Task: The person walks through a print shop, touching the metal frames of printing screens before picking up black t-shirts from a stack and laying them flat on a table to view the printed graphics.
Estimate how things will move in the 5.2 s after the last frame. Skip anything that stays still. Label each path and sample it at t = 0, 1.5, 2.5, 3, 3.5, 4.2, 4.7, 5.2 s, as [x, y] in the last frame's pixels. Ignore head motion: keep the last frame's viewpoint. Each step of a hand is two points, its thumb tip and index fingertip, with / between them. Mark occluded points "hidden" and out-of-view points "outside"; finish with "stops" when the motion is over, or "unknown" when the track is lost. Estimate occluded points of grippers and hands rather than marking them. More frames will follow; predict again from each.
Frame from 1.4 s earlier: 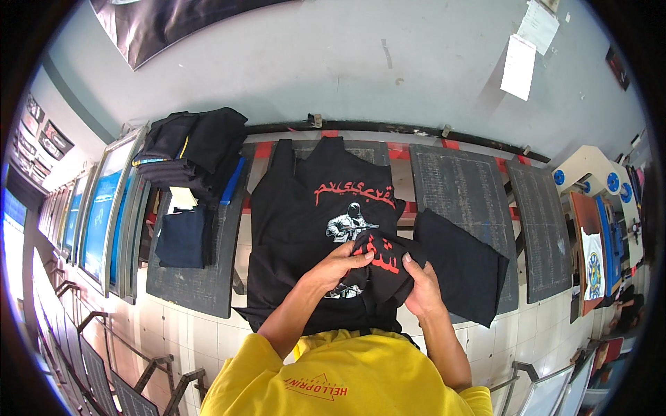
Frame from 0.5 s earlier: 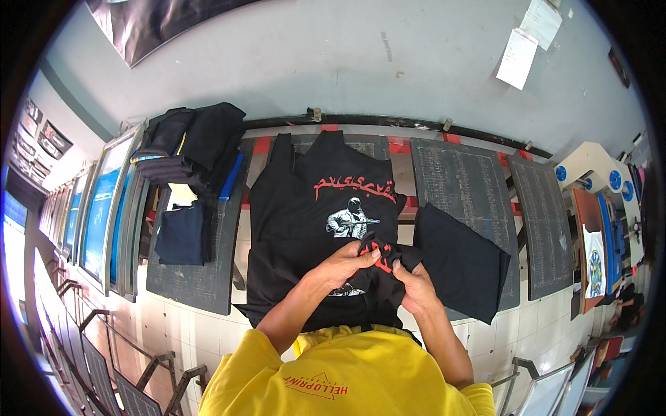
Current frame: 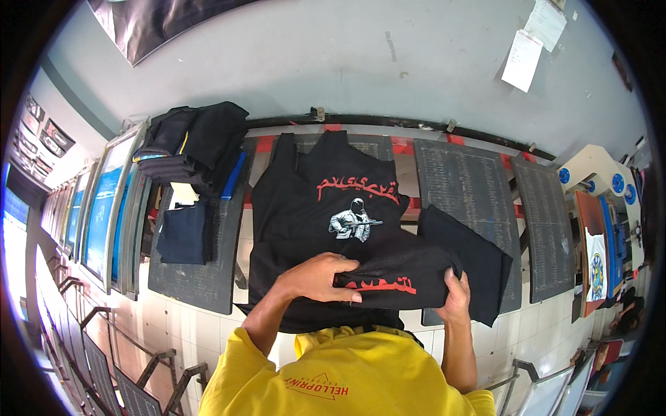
black shirt panel with red script and white figure print: [387, 277] [345, 214] [335, 230] stops
left hand: [357, 299]/[355, 278] [298, 140]/[279, 115] [353, 285]/[350, 256] [350, 339]/[357, 315] [347, 339]/[352, 323] [353, 338]/[352, 327] [349, 334]/[346, 324] [345, 331]/[343, 319]
right hand: [445, 271]/[435, 256] [439, 181]/[440, 179] [404, 278]/[403, 282] [402, 282]/[398, 284] [395, 292]/[392, 287] [406, 293]/[401, 286] [401, 298]/[396, 292] [400, 306]/[398, 301]

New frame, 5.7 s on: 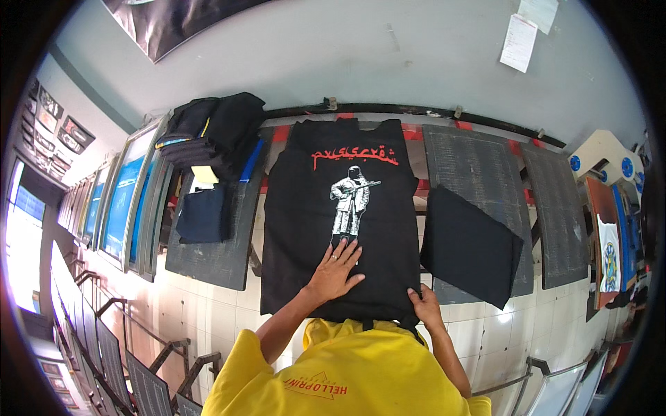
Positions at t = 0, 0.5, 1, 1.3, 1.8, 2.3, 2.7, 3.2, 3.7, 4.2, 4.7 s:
left hand: [362, 275]/[360, 249] [347, 227]/[346, 204] [349, 273]/[346, 248] [334, 280]/[329, 257] [337, 284]/[334, 261] [339, 285]/[335, 262] [338, 282]/[331, 257] [342, 285]/[338, 263] [343, 286]/[339, 267] [345, 285]/[342, 264] [366, 250]/[361, 225]

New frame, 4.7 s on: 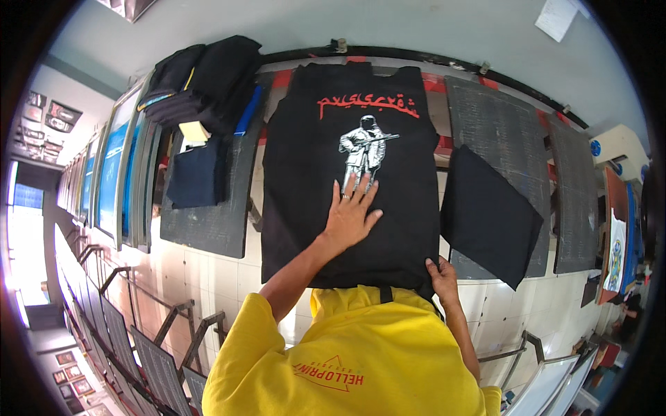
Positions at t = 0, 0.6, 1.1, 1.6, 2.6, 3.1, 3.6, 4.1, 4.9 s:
black shirt panel with red script and white figure print: [357, 175] [358, 172] [358, 172] [357, 173] [357, 174] [356, 173] [357, 117] [358, 120] [400, 117]
left hand: [379, 212]/[374, 184] [397, 260]/[401, 234] [356, 291]/[361, 249] [303, 277]/[289, 249] [252, 264]/[263, 255] [239, 233]/[253, 226] [317, 140]/[312, 119] [303, 146]/[305, 140] [261, 51]/[263, 38]
right hand: [427, 259]/[424, 259] [424, 261]/[422, 258] [420, 269]/[428, 264] [413, 272]/[417, 265] [438, 274]/[427, 266] [452, 246]/[439, 243] [444, 166]/[439, 158] [434, 185]/[435, 179] [559, 136]/[565, 122]

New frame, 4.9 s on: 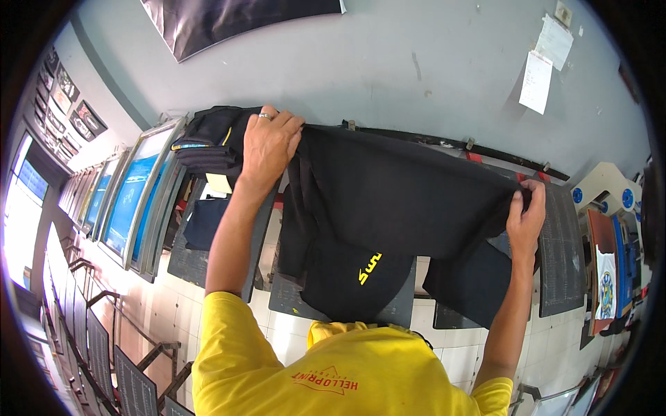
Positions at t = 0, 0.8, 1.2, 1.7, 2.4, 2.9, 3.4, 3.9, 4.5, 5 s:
black shirt panel with red script and white figure print: [395, 192] [453, 269] [453, 264] [406, 148] [369, 219] stops
plain black folded fabric piece: [473, 283] [473, 283] [473, 283] [473, 283] [472, 275] [473, 280] [456, 261] [458, 289] [348, 335] [238, 340]
left hand: [297, 130]/[300, 121] [493, 213]/[491, 176] [400, 312]/[409, 275] [363, 103]/[362, 91] [357, 285]/[360, 278] [431, 291]/[432, 303] [422, 279]/[424, 285] [445, 289]/[444, 267] [312, 312]/[334, 301] [223, 341]/[233, 327]
right hand: [522, 193]/[526, 179] [508, 221]/[503, 211] [498, 225]/[499, 228] [484, 121]/[493, 119] [492, 314]/[503, 313] [507, 314]/[506, 315] [432, 300]/[445, 282] [470, 289]/[467, 283] [369, 309]/[346, 301] [255, 324]/[247, 317]

